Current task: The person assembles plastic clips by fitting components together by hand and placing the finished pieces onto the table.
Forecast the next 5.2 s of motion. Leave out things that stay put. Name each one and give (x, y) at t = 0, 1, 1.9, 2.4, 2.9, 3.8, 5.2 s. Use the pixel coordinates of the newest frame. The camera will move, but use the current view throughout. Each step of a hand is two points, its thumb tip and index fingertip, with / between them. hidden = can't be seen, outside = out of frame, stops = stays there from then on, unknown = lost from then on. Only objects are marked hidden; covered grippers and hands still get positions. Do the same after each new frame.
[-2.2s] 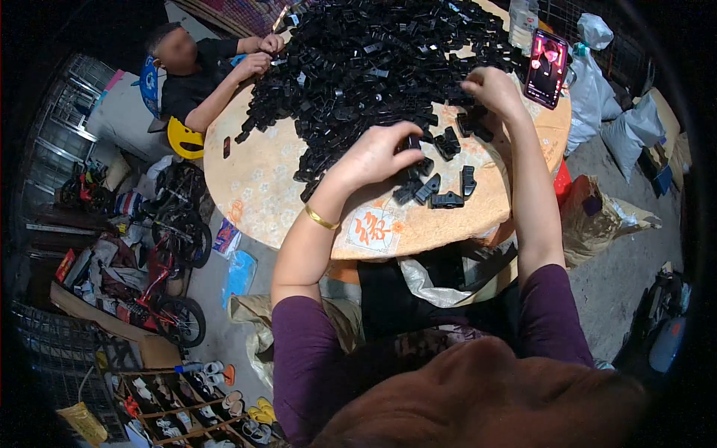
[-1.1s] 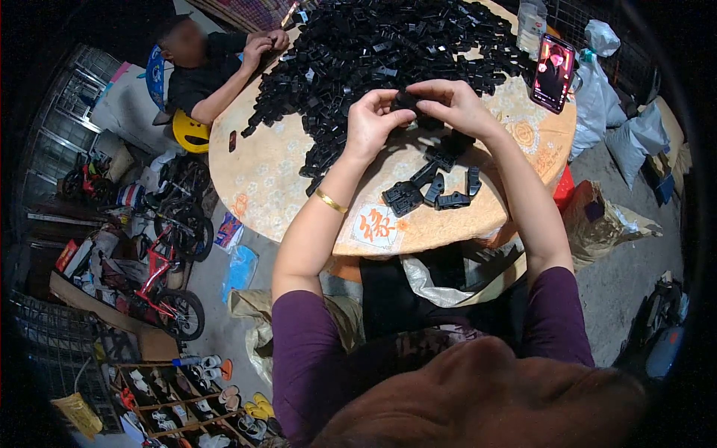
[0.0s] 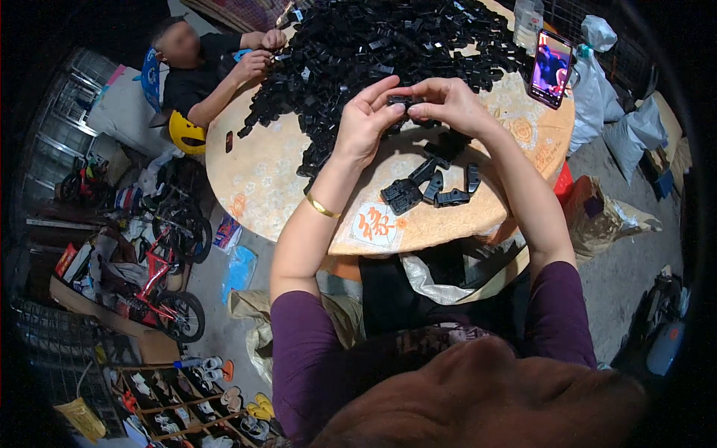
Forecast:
black plastic clip: (400, 103) (452, 158) stops
black plastic clip: hidden (425, 121) (385, 92) (381, 93) (456, 179) stops
black plastic clip: hidden hidden hidden hidden (447, 123) (404, 91) (387, 94)
left hand: (403, 107)/(396, 80) (427, 132)/(420, 115) (390, 103)/(379, 95) (389, 96)/(389, 83) (435, 129)/(443, 116) (402, 100)/(395, 87) (396, 94)/(393, 78)
right hand: (410, 105)/(405, 95) (428, 78)/(431, 73) (399, 102)/(393, 80) (395, 106)/(387, 74) (465, 79)/(476, 71) (418, 94)/(399, 72) (402, 94)/(386, 74)

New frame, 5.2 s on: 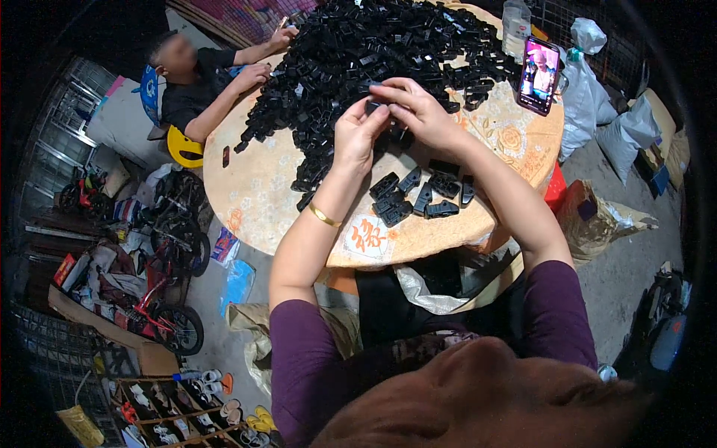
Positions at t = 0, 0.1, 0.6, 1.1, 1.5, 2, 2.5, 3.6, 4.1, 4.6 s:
black plastic clip: (376, 109) (375, 104) (454, 166) stops
black plastic clip: hidden hidden hidden (422, 113) (391, 96) (380, 102) (425, 148) (434, 175) (434, 175) hidden
black plastic clip: hidden hidden hidden hidden hidden hidden hidden (387, 105) (381, 109) (422, 153)
left hand: (386, 108)/(383, 93) (381, 106)/(379, 90) (444, 153)/(447, 145) (425, 121)/(420, 106) (395, 106)/(396, 100) (393, 109)/(391, 96) (437, 157)/(442, 128) (392, 110)/(385, 96) (391, 108)/(381, 92) (433, 169)/(435, 127)
right hand: (392, 108)/(375, 89) (392, 105)/(377, 81) (441, 89)/(440, 81) (432, 88)/(429, 70) (404, 86)/(397, 97) (394, 96)/(393, 100) (450, 81)/(461, 81) (399, 110)/(392, 91) (394, 115)/(383, 90) (439, 90)/(444, 84)

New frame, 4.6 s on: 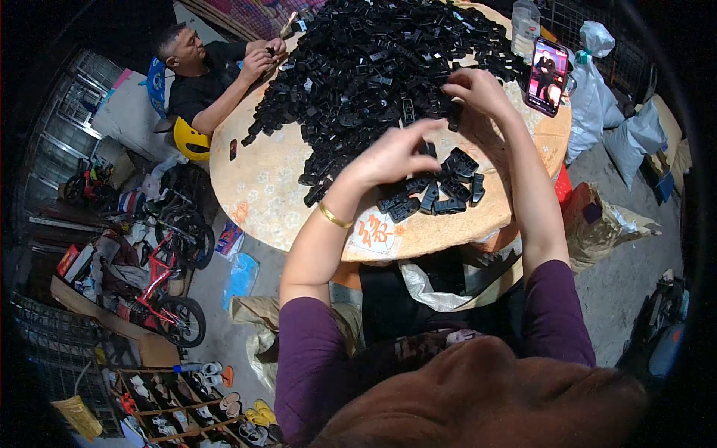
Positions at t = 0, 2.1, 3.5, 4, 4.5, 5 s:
black plastic clip: (428, 150) (420, 173) hidden hidden hidden hidden
black plastic clip: hidden hidden (407, 113) (390, 101) (391, 103) (388, 106)
left hand: (439, 166)/(441, 124) (394, 106)/(388, 94) (406, 119)/(405, 100) (402, 113)/(394, 90) (397, 118)/(386, 98) (398, 108)/(389, 86)
right hand: (447, 88)/(452, 82) (403, 108)/(402, 111) (416, 93)/(417, 77) (404, 105)/(396, 86) (405, 112)/(389, 89) (399, 115)/(396, 95)

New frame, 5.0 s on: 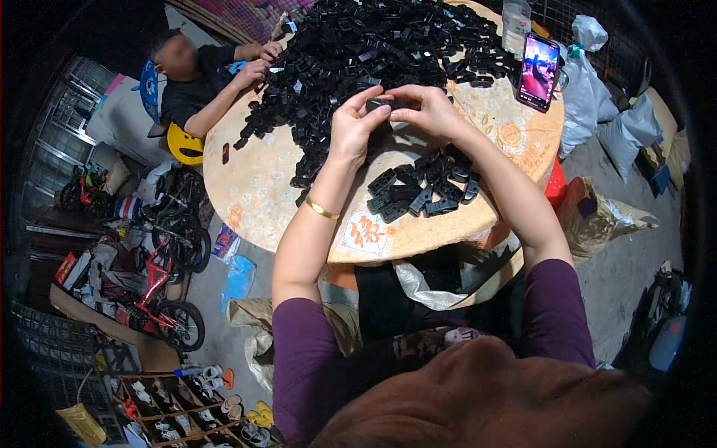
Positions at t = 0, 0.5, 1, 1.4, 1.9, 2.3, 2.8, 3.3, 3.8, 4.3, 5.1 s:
black plastic clip: hidden hidden (448, 105) (379, 99) (378, 100) (374, 105) (386, 104) (458, 154) (458, 154) (458, 154) hidden
black plastic clip: hidden hidden hidden hidden hidden hidden hidden hidden (427, 111) (406, 140) (394, 114)
left hand: (388, 108)/(379, 86) (449, 149)/(450, 138) (446, 110)/(445, 102) (382, 106)/(382, 99) (383, 111)/(381, 98) (382, 106)/(374, 91) (395, 111)/(386, 90) (440, 112)/(430, 106) (427, 116)/(423, 106) (408, 149)/(407, 132) (396, 127)/(393, 110)
right hand: (390, 115)/(386, 95) (481, 79)/(478, 76) (444, 80)/(443, 61) (397, 97)/(389, 81) (391, 109)/(385, 91) (387, 115)/(385, 96) (397, 116)/(384, 92) (452, 83)/(457, 73) (445, 89)/(441, 80) (454, 108)/(448, 93) (411, 117)/(415, 122)

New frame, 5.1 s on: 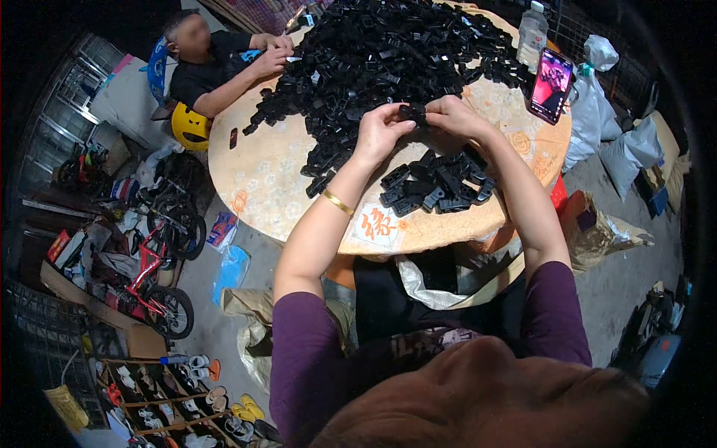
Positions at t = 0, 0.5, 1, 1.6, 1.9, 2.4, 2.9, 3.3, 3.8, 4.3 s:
black plastic clip: hidden hidden hidden hidden hidden (423, 128) (413, 103) (407, 103) (402, 104) (430, 140)
left hand: (413, 125)/(411, 108) (409, 122)/(407, 109) (408, 109)/(401, 95) (437, 158)/(438, 150) (418, 130)/(428, 119) (416, 130)/(426, 120) (424, 123)/(410, 107) (412, 110)/(405, 100) (410, 107)/(402, 90) (437, 149)/(440, 117)
right hand: (428, 117)/(431, 123) (423, 114)/(424, 117) (413, 112)/(406, 99) (456, 101)/(446, 91) (458, 119)/(444, 108) (455, 87)/(454, 81) (422, 108)/(409, 89) (420, 98)/(405, 91) (416, 106)/(407, 88) (460, 83)/(459, 69)

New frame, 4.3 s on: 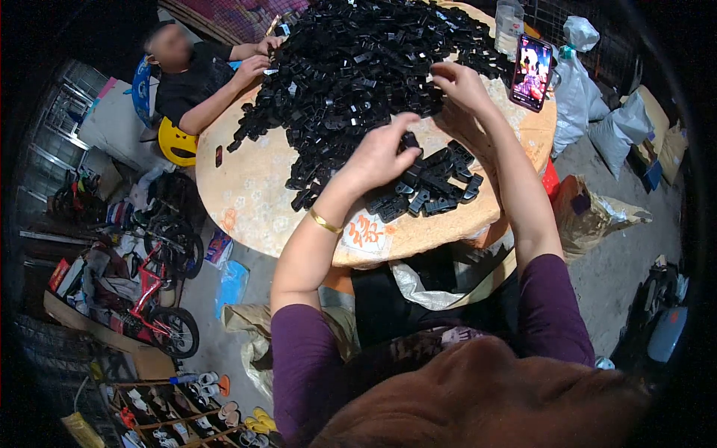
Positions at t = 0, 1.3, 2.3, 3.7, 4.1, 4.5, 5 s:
black plastic clip: (409, 142) (407, 157) stops
black plastic clip: hidden (385, 107) (379, 105) (404, 120) hidden hidden hidden
black plastic clip: hidden hidden hidden hidden (417, 103) (403, 100) (386, 99)
left hand: (417, 151)/(417, 118) (389, 115)/(383, 105) (391, 123)/(383, 111) (416, 132)/(410, 118) (411, 107)/(420, 85) (404, 105)/(406, 88) (389, 104)/(390, 105)
right hand: (437, 80)/(434, 65) (393, 99)/(389, 95) (396, 110)/(385, 93) (435, 64)/(430, 60) (423, 116)/(422, 104) (414, 104)/(414, 100) (397, 100)/(390, 81)

